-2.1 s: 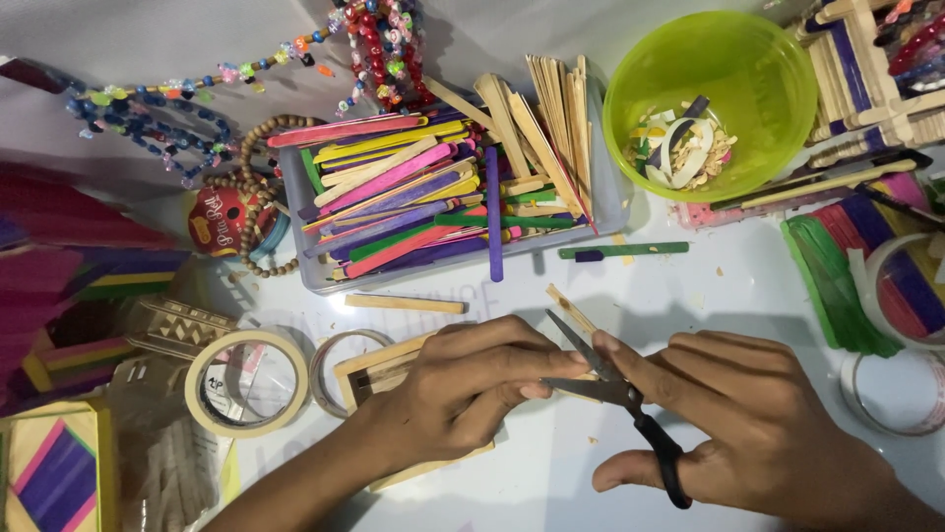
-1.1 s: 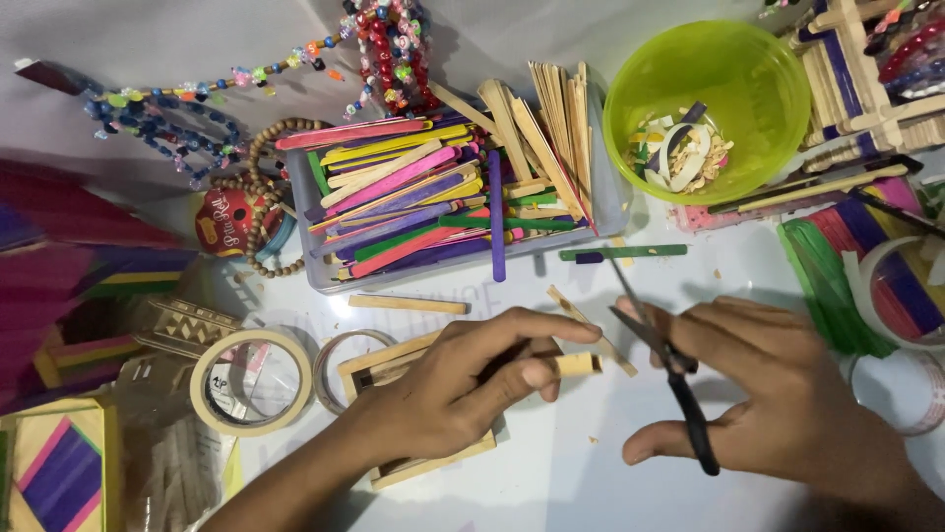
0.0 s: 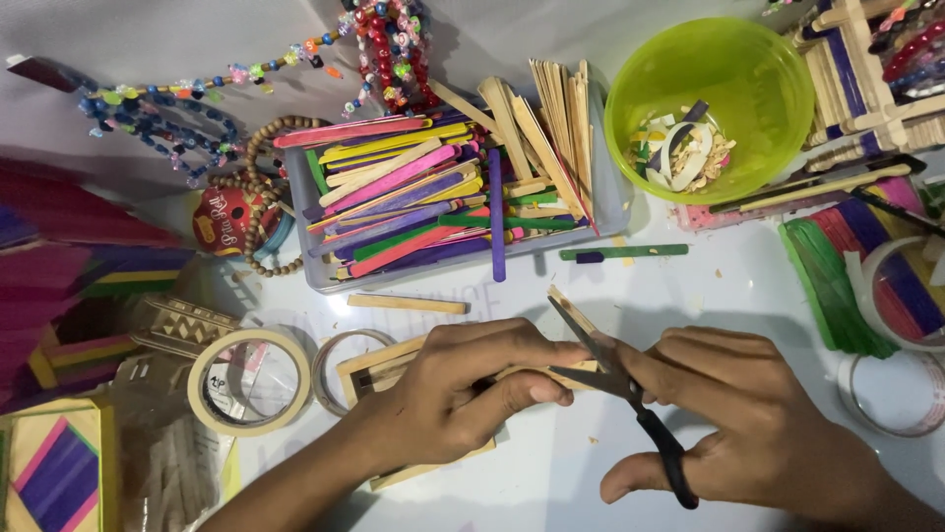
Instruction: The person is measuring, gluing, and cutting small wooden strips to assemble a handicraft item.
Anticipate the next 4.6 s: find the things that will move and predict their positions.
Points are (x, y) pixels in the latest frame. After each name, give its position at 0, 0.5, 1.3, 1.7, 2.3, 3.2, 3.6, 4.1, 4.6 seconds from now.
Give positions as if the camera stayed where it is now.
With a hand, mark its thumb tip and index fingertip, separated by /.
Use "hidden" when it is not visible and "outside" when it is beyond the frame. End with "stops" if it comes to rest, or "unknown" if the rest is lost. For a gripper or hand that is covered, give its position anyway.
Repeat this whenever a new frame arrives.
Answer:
black-handled scissors: (629, 389) (636, 392) (627, 390) (638, 396) (725, 288) (657, 312) stops
square wooden stick tube: (549, 375) (559, 383) (549, 378) (554, 383) (513, 356) (553, 351) (553, 347) (556, 336) (549, 347)
left hand: (552, 384)/(582, 351) (552, 392)/(581, 359) (556, 390)/(585, 356) (554, 394)/(580, 360) (530, 369)/(536, 297) (517, 333)/(519, 295) (508, 324)/(520, 297) (509, 328)/(511, 263) (515, 316)/(529, 255)
right hand: (599, 501)/(603, 348) (595, 463)/(610, 340) (606, 508)/(605, 350) (598, 481)/(608, 349) (732, 373)/(715, 253) (582, 395)/(575, 350) (585, 391)/(576, 345) (586, 393)/(577, 345) (570, 434)/(580, 372)

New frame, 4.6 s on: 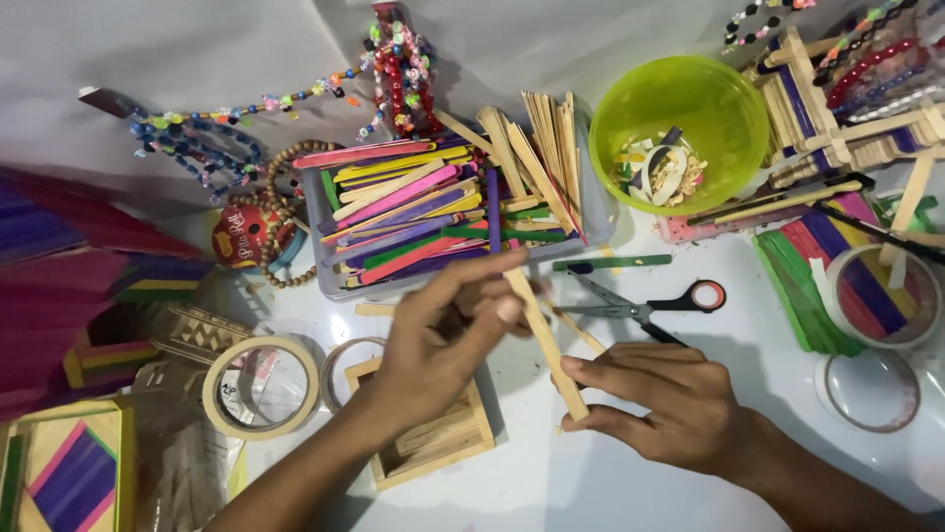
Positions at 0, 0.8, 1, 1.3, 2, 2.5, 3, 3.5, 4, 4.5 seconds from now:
black-handled scissors: (639, 310) (639, 310) (639, 310) (639, 310) (639, 310) (619, 319) (658, 357) stops
square wooden stick tube: (545, 340) (537, 319) (541, 329) (508, 309) (472, 309) (484, 262) (553, 286) (583, 354) (597, 376) (570, 354)
stained thin wooden strip: (580, 332) (580, 332) (580, 332) (573, 318) (566, 362) (584, 378) stops
flat plain wooden strip: hidden hidden hidden hidden hidden (611, 304) (625, 291) hidden hidden hidden
green craft stick: (611, 262) (611, 262) (611, 262) (611, 262) (611, 262) (604, 308) (654, 363) stops
left hand: (513, 309)/(525, 257) (537, 332)/(520, 255) (547, 349)/(533, 272) (524, 337)/(488, 243) (505, 347)/(455, 306) (498, 303)/(529, 281) (547, 304)/(568, 296) (586, 363)/(619, 340) (607, 395)/(628, 362) (616, 404)/(619, 348)
right hand: (566, 425)/(573, 364) (569, 388)/(571, 368) (576, 381)/(566, 376) (602, 357)/(599, 341) (596, 362)/(592, 360) (617, 320)/(612, 291) (645, 273)/(635, 243) (683, 356)/(685, 320) (648, 385)/(663, 364) (743, 324)/(754, 305)

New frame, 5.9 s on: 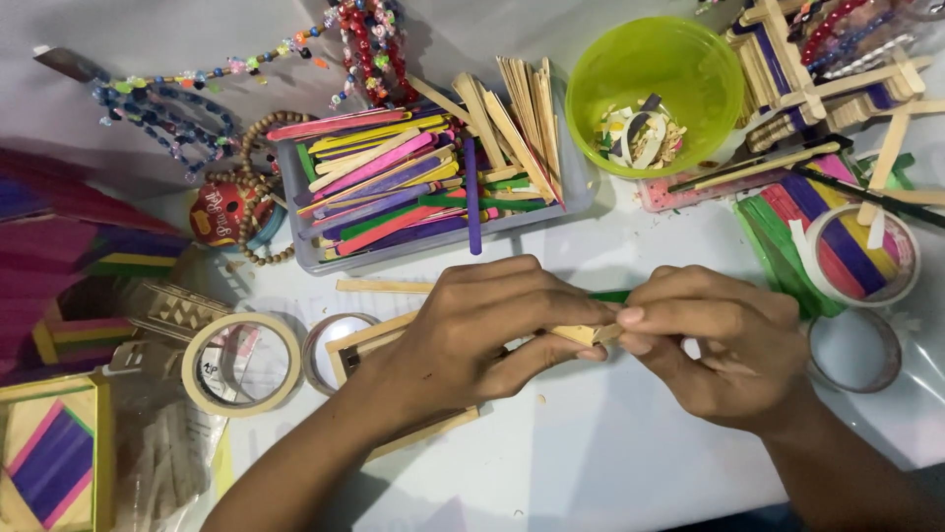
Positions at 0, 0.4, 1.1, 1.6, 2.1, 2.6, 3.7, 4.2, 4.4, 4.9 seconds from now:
square wooden stick tube: (576, 334) (572, 334) (579, 326) (573, 336) (562, 329) (553, 330) (582, 345) (568, 274) (566, 272) (556, 259)
left hand: (594, 347)/(602, 310) (593, 350)/(601, 314) (598, 339)/(612, 312) (595, 352)/(607, 320) (594, 346)/(600, 323) (595, 361)/(578, 315) (542, 299)/(547, 274) (584, 367)/(555, 357) (597, 372)/(575, 291) (605, 350)/(585, 315)
right hand: (624, 331)/(634, 316) (629, 339)/(632, 322) (615, 336)/(626, 322) (621, 337)/(622, 322) (616, 344)/(614, 328) (602, 358)/(612, 339) (655, 339)/(680, 328) (628, 323)/(645, 318) (603, 340)/(622, 330) (600, 335)/(618, 330)

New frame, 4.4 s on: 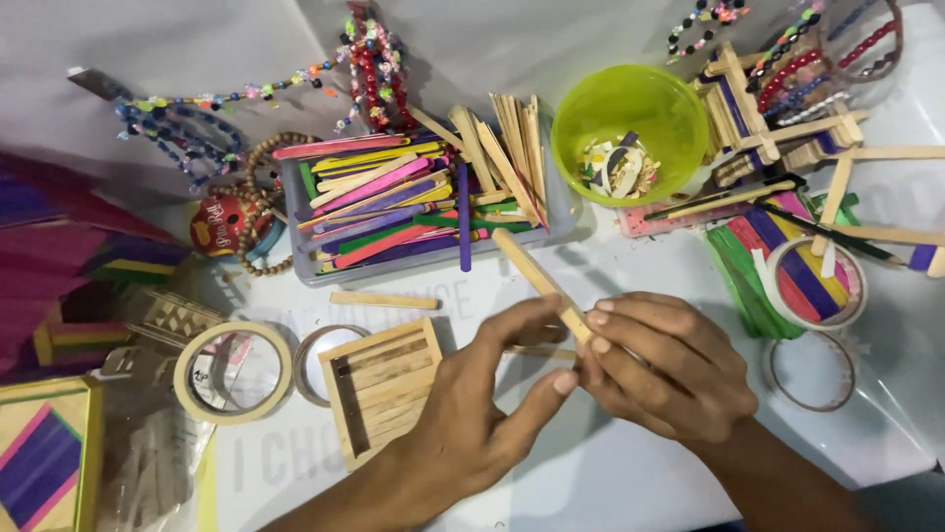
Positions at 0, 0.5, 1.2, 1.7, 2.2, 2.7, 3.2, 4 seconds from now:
square wooden stick tube: (543, 285) (535, 273) (542, 271) (536, 270) (513, 281) (508, 297) (512, 296) (516, 290)
left hand: (570, 377)/(551, 303) (578, 358)/(560, 324) (539, 360)/(534, 341) (540, 361)/(532, 350) (547, 376)/(539, 347) (542, 392)/(533, 361) (528, 388)/(528, 363) (548, 380)/(537, 360)
right hand: (576, 349)/(593, 339) (573, 344)/(589, 339) (564, 356)/(566, 354) (552, 358)/(560, 343) (559, 359)/(564, 353) (555, 372)/(561, 366) (553, 378)/(550, 363) (560, 370)/(562, 359)

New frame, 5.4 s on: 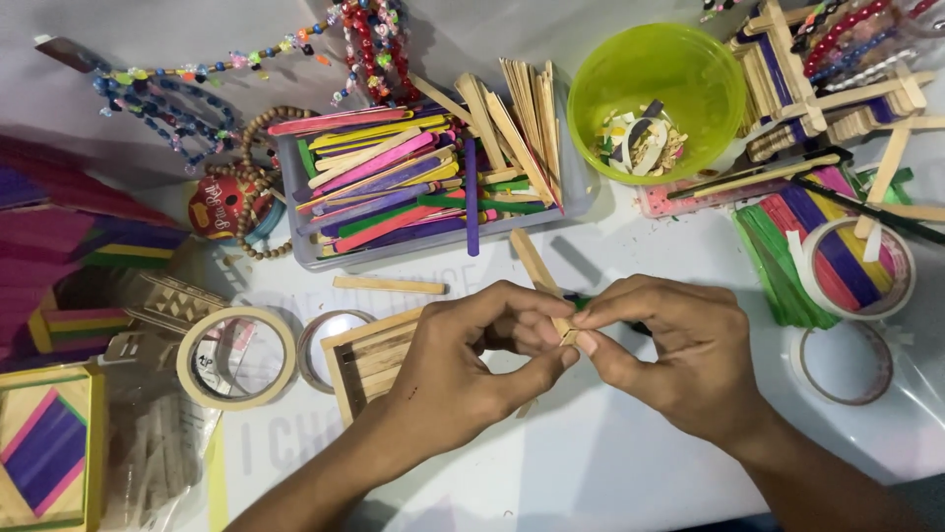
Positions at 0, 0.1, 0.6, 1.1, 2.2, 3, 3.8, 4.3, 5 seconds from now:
square wooden stick tube: (542, 281) (549, 284) (569, 363) (579, 359) (577, 362) (572, 306) (565, 328) (560, 311) (543, 313)
flat plain wooden strip: (532, 399) (541, 397) (547, 418) (548, 404) hidden (514, 387) hidden hidden hidden
left hand: (573, 356)/(573, 311) (575, 363)/(571, 318) (567, 392)/(581, 344) (572, 379)/(592, 337) (575, 381)/(583, 354) (549, 398)/(570, 374) (545, 402)/(550, 372) (546, 402)/(551, 373) (537, 377)/(551, 364)
right hand: (577, 341)/(581, 324) (579, 340)/(578, 327) (586, 365)/(584, 347) (597, 358)/(595, 344) (592, 368)/(590, 356) (578, 374)/(573, 381) (569, 372)/(570, 346) (564, 375)/(546, 366) (566, 368)/(551, 352)

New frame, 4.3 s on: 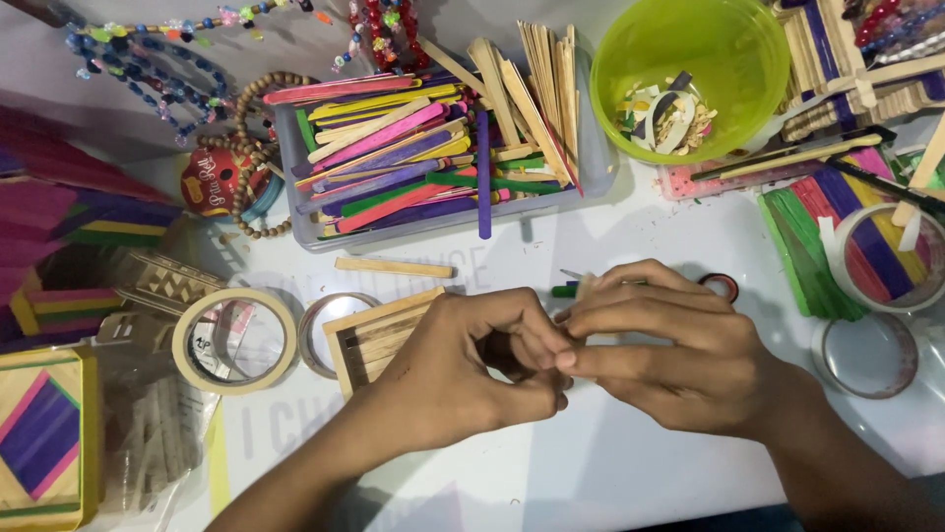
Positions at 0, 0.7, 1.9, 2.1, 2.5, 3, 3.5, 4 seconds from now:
square wooden stick tube: (579, 303) (559, 303) (569, 360) (569, 359) (578, 302) (567, 269) (588, 254) (600, 265)
flat plain wooden strip: hidden hidden hidden hidden (516, 364) (538, 354) (561, 344) (559, 356)
left hand: (561, 398)/(568, 368) (551, 372)/(566, 358) (561, 381)/(584, 361) (555, 380)/(582, 359) (547, 376)/(581, 362) (552, 359)/(575, 353) (564, 373)/(579, 336) (570, 375)/(615, 309)
right hand: (582, 371)/(563, 362) (583, 363)/(567, 346) (586, 367)/(590, 357) (586, 364)/(588, 354) (594, 358)/(599, 349) (580, 376)/(586, 302) (590, 355)/(597, 317) (597, 364)/(607, 328)

